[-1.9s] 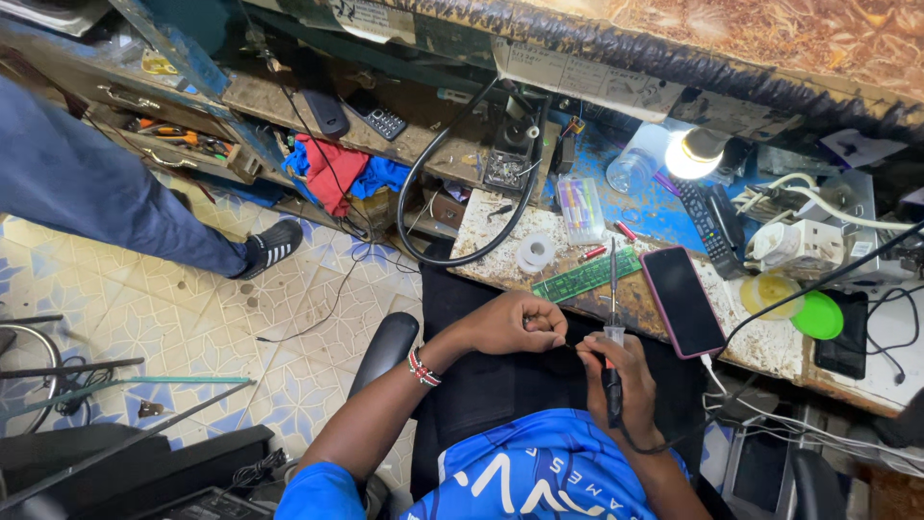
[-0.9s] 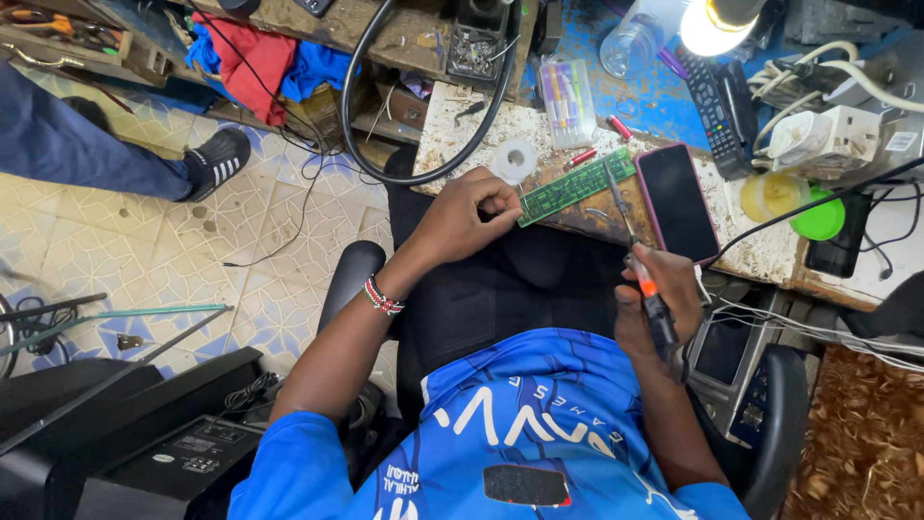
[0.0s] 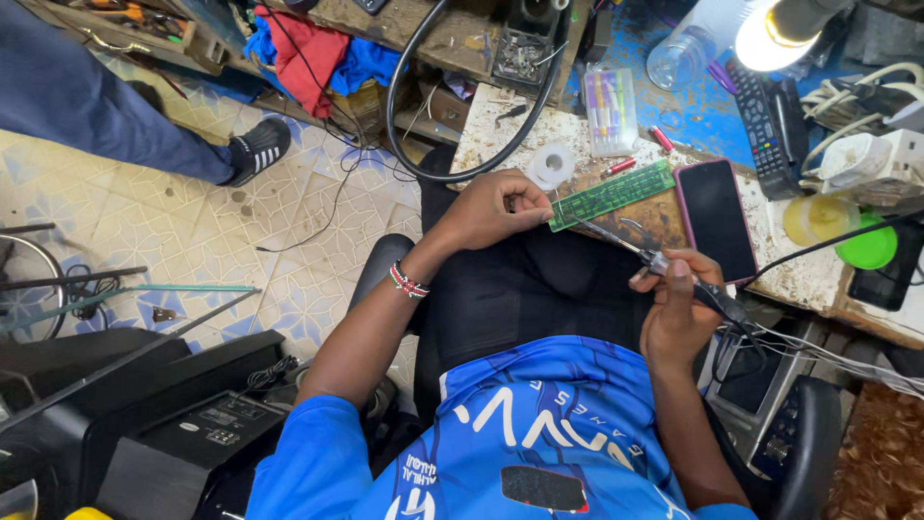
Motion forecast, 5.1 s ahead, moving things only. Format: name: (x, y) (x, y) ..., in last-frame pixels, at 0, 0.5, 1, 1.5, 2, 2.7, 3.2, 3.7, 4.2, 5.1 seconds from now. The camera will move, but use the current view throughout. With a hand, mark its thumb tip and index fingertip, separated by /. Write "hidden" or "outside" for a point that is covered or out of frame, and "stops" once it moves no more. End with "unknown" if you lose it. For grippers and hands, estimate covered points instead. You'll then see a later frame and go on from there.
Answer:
soldering iron with red and black handle: (663, 266) (653, 278) (636, 286) (640, 286) (648, 282) (681, 288) (679, 283) (661, 273) (662, 271) (674, 272)
left hand: (548, 218)/(545, 209) (568, 250)/(566, 246) (583, 284)/(581, 281) (585, 288)/(583, 285) (584, 286)/(577, 287) (561, 231)/(554, 223) (545, 223)/(540, 218) stops
right hand: (681, 263)/(673, 252) (627, 285)/(628, 280) (587, 292)/(606, 290) (595, 294)/(609, 289) (604, 294)/(621, 284) (660, 322)/(679, 273) (698, 284)/(677, 267) (681, 269)/(666, 263) (678, 269)/(665, 262) (698, 276)/(671, 256)

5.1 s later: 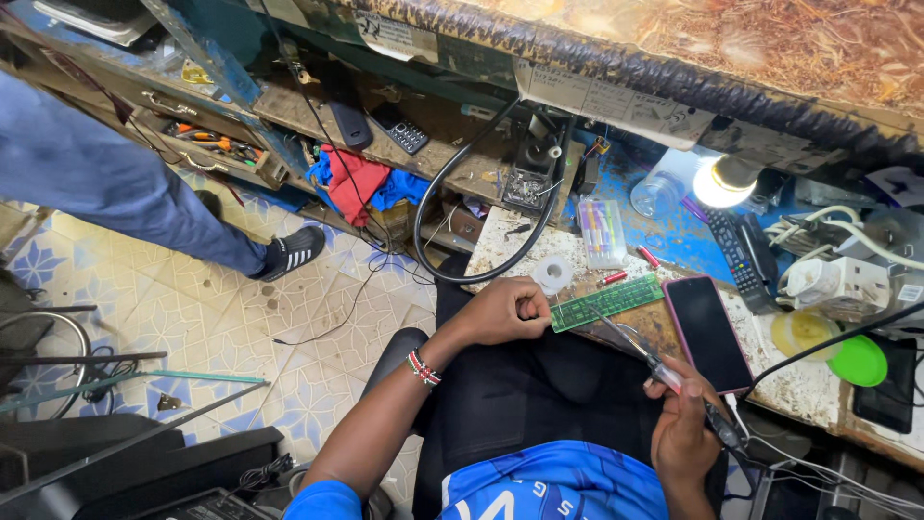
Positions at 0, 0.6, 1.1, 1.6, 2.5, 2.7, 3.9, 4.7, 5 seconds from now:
soldering iron with red and black handle: (670, 378) (666, 374) (666, 380) (657, 373) (652, 371) (652, 370) (654, 374) (725, 451) (725, 450)
left hand: (544, 323)/(542, 322) (545, 327)/(540, 326) (552, 330)/(546, 320) (549, 323)/(546, 316) (550, 323)/(545, 316) (550, 323)/(546, 317) (548, 323)/(544, 317) (563, 396)/(551, 385) (564, 395)/(552, 383)
right hand: (692, 382)/(667, 363) (678, 379)/(667, 359) (678, 378)/(676, 369) (668, 371)/(664, 363) (664, 370)/(659, 363) (664, 370)/(659, 363) (669, 373)/(662, 367) (754, 462)/(733, 442) (753, 459)/(731, 439)

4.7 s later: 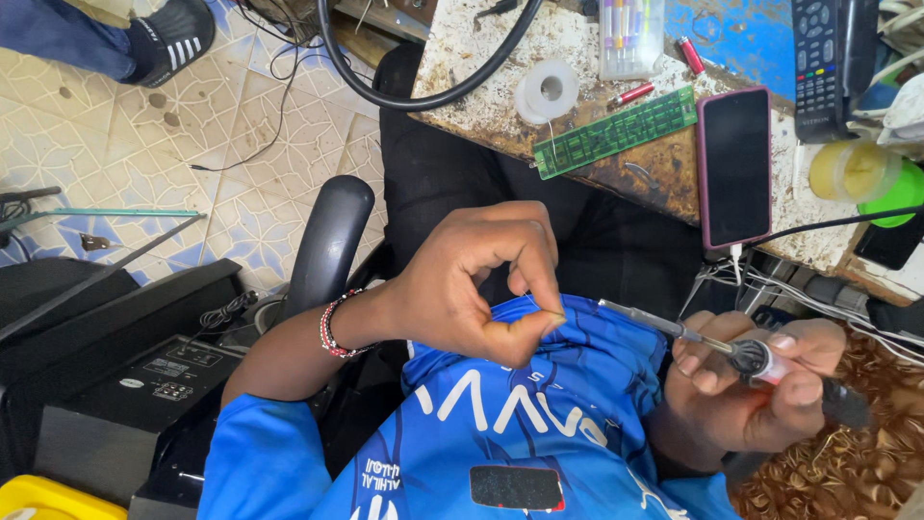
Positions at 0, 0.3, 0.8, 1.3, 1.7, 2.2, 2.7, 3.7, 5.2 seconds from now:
soldering iron with red and black handle: (761, 361) (761, 361) (761, 361) (752, 351) (758, 361) (760, 364) (759, 364) (757, 328) (670, 229)
short thin wire: (573, 315) (575, 313) (577, 307) (576, 305) (573, 321) (575, 318) (576, 317) (576, 271) (545, 161)
left hand: (565, 321)/(550, 310) (567, 319)/(551, 307) (569, 312)/(549, 303) (562, 311)/(543, 302) (564, 326)/(545, 318) (567, 324)/(548, 317) (565, 324)/(548, 315) (560, 272)/(545, 266) (525, 165)/(521, 166)
right hand: (800, 382)/(774, 351) (801, 379)/(773, 348) (795, 379)/(780, 352) (788, 374)/(776, 347) (790, 381)/(773, 356) (800, 388)/(779, 360) (802, 387)/(777, 358) (791, 343)/(774, 321) (687, 231)/(685, 220)

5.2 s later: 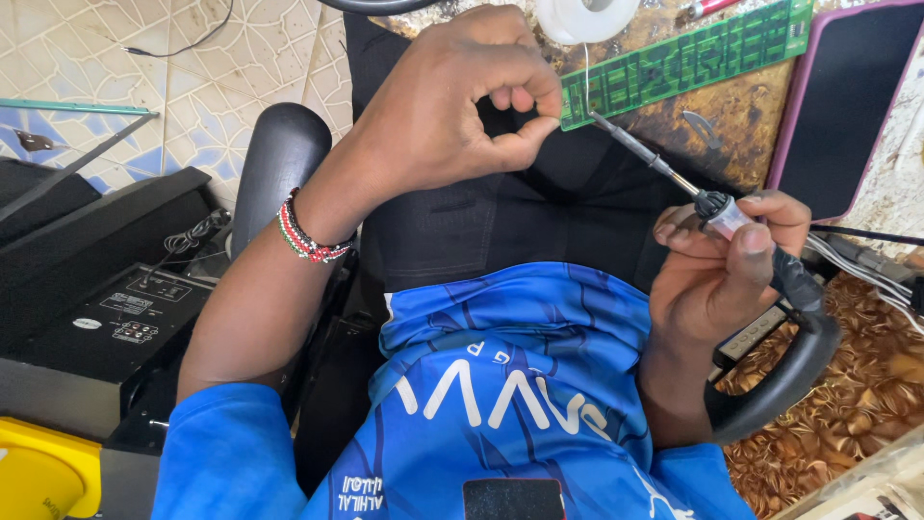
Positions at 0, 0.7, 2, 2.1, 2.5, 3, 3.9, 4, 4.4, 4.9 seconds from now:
soldering iron with red and black handle: (728, 218) (726, 217) (731, 219) (731, 217) (729, 217) (730, 218) (840, 398) (832, 401) (822, 401) (820, 400)
short thin wire: (572, 118) (571, 120) (572, 125) (571, 125) (570, 125) (571, 127) (606, 322) stops
left hand: (542, 119)/(536, 125) (542, 118)/(537, 123) (546, 121)/(541, 126) (544, 120)/(542, 126) (544, 123)/(542, 127) (544, 121)/(540, 129) (567, 300)/(573, 313) (566, 305)/(573, 315) stops
right hand: (754, 231)/(750, 205) (754, 229)/(750, 205) (765, 230)/(751, 205) (765, 230)/(750, 207) (761, 227)/(752, 208) (762, 230)/(752, 211) (894, 449)/(792, 403) (873, 451)/(795, 409) (815, 440)/(843, 441) (812, 440)/(840, 446)

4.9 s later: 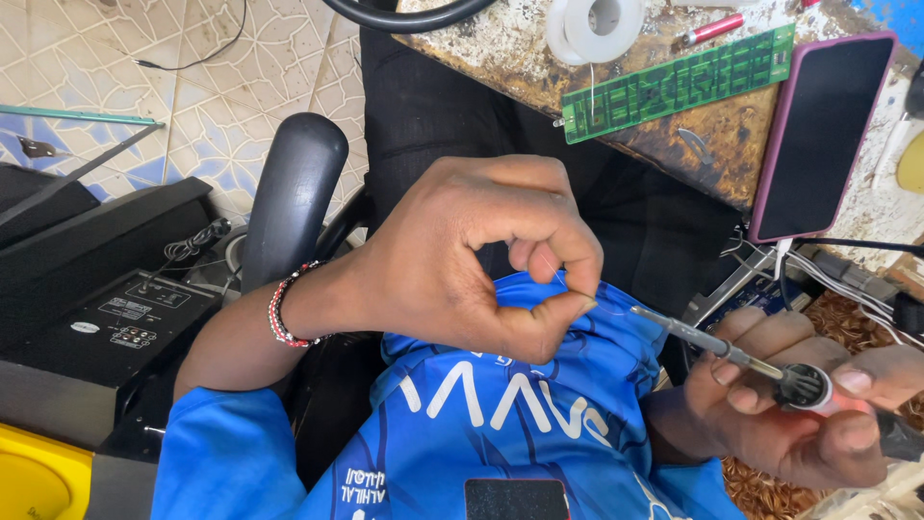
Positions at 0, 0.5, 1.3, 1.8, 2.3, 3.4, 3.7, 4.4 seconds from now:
soldering iron with red and black handle: (810, 389) (812, 339) (793, 268) (789, 232) (850, 226) (823, 260) (781, 238) (754, 215)
long green circuit board: (677, 84) (677, 84) (677, 84) (677, 84) (677, 84) (651, 82) stops
short thin wire: (611, 309) (619, 284) (661, 271) (650, 233) (617, 151) (607, 135) (609, 129) (608, 127)
left hand: (573, 296)/(581, 300) (596, 273)/(591, 282) (647, 247)/(638, 259) (620, 209)/(619, 226) (595, 157)/(594, 152) (579, 128)/(570, 143) stops
right hand: (804, 428)/(830, 428) (832, 406)/(793, 377) (664, 292)/(745, 303) (672, 268)/(739, 257) (810, 302)/(830, 233) (808, 267)/(844, 294) (832, 274)/(779, 256) (798, 241)/(779, 219)

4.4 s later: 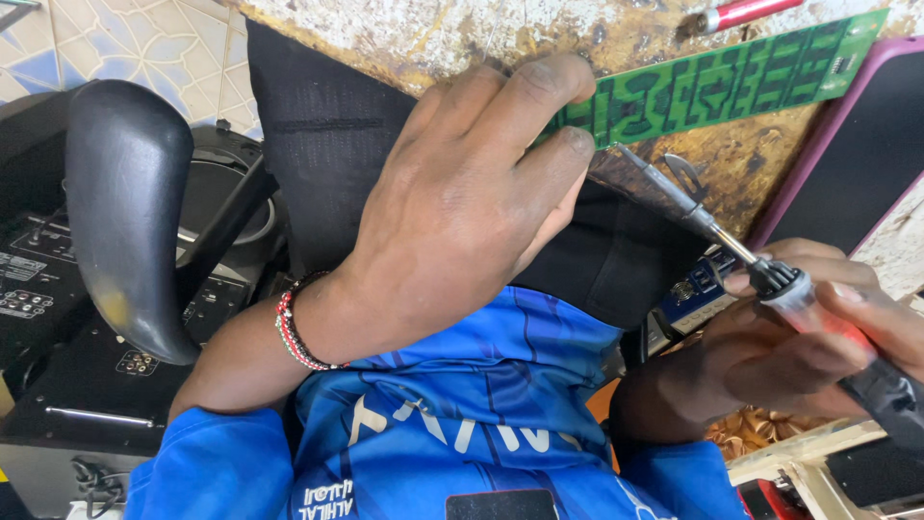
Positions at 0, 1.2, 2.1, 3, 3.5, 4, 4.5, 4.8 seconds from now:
soldering iron with red and black handle: (788, 292) (806, 294) (822, 294) (796, 296) (779, 300) (754, 296) (748, 287) (760, 289)
long green circuit board: (693, 90) (695, 87) (686, 86) (685, 89) (689, 88) (681, 102) (672, 109) (685, 73)
short thin wire: (605, 149) (612, 146) (590, 163) (585, 150) (578, 151) (571, 155) (568, 157) (572, 142)
left hand: (568, 139)/(545, 164) (565, 137)/(542, 161) (537, 167)/(552, 161) (537, 170)/(550, 156) (534, 160)/(538, 165) (526, 142)/(518, 174) (518, 143)/(509, 180) (533, 133)/(516, 172)
right hand: (843, 361)/(820, 299) (864, 357)/(775, 295) (871, 372)/(814, 287) (853, 367)/(813, 299) (827, 372)/(828, 305) (796, 355)/(796, 291) (771, 351)/(768, 275) (806, 355)/(796, 294)

